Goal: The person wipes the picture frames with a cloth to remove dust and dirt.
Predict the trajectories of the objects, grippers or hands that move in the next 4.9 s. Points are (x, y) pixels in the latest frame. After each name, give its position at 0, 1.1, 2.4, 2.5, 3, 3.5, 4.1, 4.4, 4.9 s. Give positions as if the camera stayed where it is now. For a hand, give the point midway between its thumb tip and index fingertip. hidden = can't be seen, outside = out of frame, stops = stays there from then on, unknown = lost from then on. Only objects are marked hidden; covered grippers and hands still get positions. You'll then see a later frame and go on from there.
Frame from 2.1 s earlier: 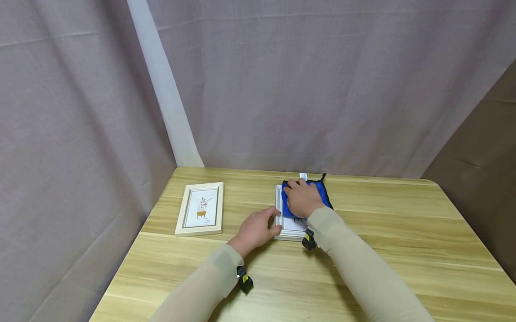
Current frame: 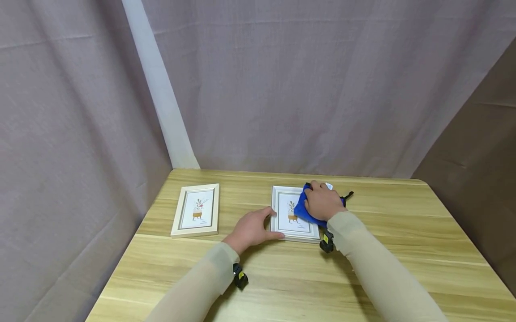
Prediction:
blue cloth with black trim: (318, 206) (319, 218) (326, 240) (326, 242) (323, 245) (321, 243) (319, 233) (318, 226) (316, 217)
right hand: (313, 196) (316, 205) (319, 224) (318, 226) (314, 229) (312, 230) (308, 222) (308, 215) (307, 207)

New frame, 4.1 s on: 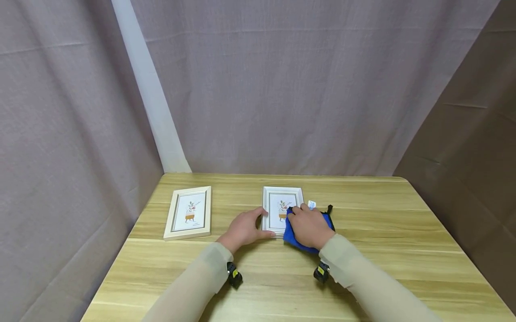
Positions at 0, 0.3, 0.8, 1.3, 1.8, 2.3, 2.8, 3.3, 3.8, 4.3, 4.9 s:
blue cloth with black trim: (308, 230) (307, 223) (306, 215) (306, 210) (305, 209) (304, 208) (298, 208) (294, 207) (293, 206) (292, 208) (292, 214)
right hand: (298, 219) (297, 213) (296, 205) (296, 201) (295, 198) (293, 201) (288, 199) (282, 199) (281, 199) (280, 200) (281, 207)

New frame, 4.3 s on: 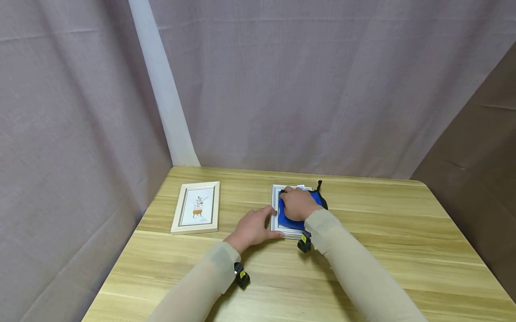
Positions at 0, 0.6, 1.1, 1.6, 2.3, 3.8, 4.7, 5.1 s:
blue cloth with black trim: (302, 208) (302, 215) (302, 221) (303, 228) (304, 232) (316, 236) stops
right hand: (290, 200) (290, 207) (290, 213) (291, 217) (291, 221) (306, 224) stops

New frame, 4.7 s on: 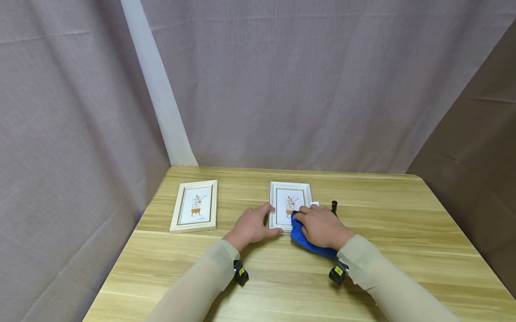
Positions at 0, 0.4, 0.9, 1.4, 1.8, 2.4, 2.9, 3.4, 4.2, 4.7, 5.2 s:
blue cloth with black trim: (315, 233) (316, 233) (322, 237) (321, 238) (320, 239) (309, 239) (307, 238) (309, 240) (321, 243) (321, 244) (324, 248)
right hand: (305, 221) (306, 221) (312, 225) (311, 225) (310, 226) (297, 226) (295, 226) (296, 227) (310, 227) (311, 230) (313, 240)

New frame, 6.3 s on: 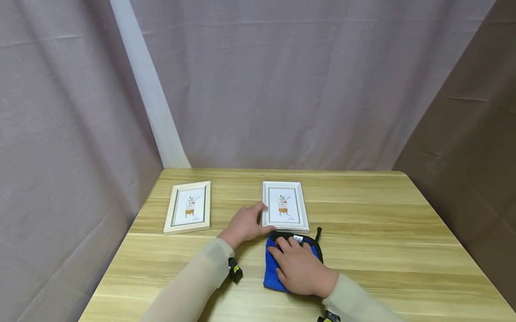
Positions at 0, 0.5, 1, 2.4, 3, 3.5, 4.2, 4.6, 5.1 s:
blue cloth with black trim: (293, 262) (276, 266) (279, 267) (265, 264) (266, 260) (266, 260) (250, 237) (245, 225) (249, 233)
left hand: (280, 219) (281, 218) (280, 213) (285, 258) (286, 252) (285, 251) (268, 225) (262, 213) (266, 222)
right hand: (279, 258) (263, 261) (279, 253) (311, 217) stops

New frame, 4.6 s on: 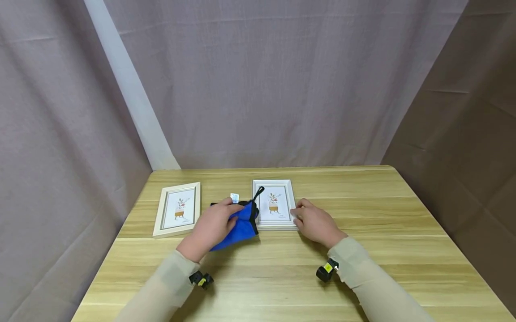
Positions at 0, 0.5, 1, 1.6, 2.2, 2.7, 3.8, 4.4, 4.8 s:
blue cloth with black trim: (235, 225) (240, 233) (243, 235) (244, 234) (245, 229) (245, 220) (245, 207) stops
left hand: (251, 213) (256, 222) (266, 223) (267, 221) (267, 215) (266, 208) (266, 195) stops

